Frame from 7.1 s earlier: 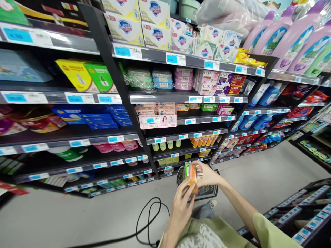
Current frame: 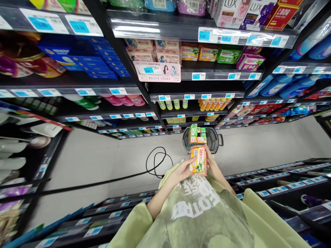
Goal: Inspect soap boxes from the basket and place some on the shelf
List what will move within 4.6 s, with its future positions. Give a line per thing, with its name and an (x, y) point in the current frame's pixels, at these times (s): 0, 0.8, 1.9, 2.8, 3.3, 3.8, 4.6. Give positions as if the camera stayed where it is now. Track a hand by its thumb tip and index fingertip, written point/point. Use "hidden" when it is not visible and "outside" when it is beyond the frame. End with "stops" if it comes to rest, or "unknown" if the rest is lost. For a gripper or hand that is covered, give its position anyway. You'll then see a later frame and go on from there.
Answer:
yellow-orange soap box: (199, 161) (189, 144) (195, 151) (193, 150) (193, 149) (194, 149) (186, 152)
left hand: (197, 158)/(201, 156) (191, 150)/(186, 141) (190, 164)/(184, 146) (189, 161)/(182, 144) (188, 159)/(182, 144) (188, 150)/(186, 146) (180, 147)/(180, 142)
right hand: (198, 149)/(190, 148) (190, 155)/(195, 140) (200, 162)/(200, 143) (198, 160)/(199, 141) (198, 158)/(199, 140) unknown

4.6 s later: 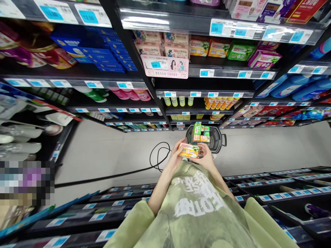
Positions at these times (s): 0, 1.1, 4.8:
yellow-orange soap box: (189, 151) (191, 152) (200, 52)
left hand: (183, 146)/(184, 140) (182, 147)/(181, 144) (191, 159)/(191, 159)
right hand: (191, 159)/(196, 145) (196, 158)/(187, 146) unknown

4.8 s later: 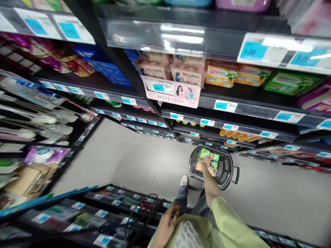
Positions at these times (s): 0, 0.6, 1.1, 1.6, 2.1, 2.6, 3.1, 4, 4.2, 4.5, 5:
green soap pack: hidden (193, 192) (204, 205) (188, 226) outside outside outside outside outside outside outside
left hand: (179, 212)/(181, 208) (177, 205)/(181, 197) (197, 218)/(202, 200) (166, 232)/(176, 199) outside/(166, 216) outside/(161, 215) outside/(161, 216) outside/(160, 215) outside/(162, 215) outside/(167, 222) outside/(160, 229)

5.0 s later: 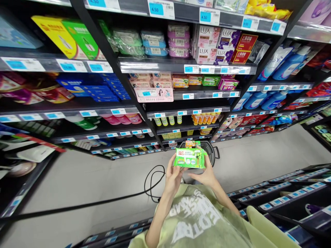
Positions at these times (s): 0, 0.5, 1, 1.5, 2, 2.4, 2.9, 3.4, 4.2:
green soap pack: (190, 158) (192, 168) (185, 167) (185, 166) (186, 166) (186, 166) (192, 165) (193, 167) (190, 161)
left hand: (179, 165)/(175, 154) (184, 170)/(189, 158) (176, 165)/(186, 159) (177, 164)/(187, 158) (178, 164)/(189, 158) (177, 164)/(188, 157) (188, 170)/(180, 154) (187, 180)/(178, 159) (191, 171)/(191, 160)
right hand: (191, 172)/(198, 151) (188, 171)/(191, 156) (185, 172)/(193, 151) (185, 172)/(194, 150) (186, 171)/(195, 151) (186, 171)/(194, 151) (191, 174)/(198, 156) (197, 177)/(198, 153) (188, 166)/(192, 150)

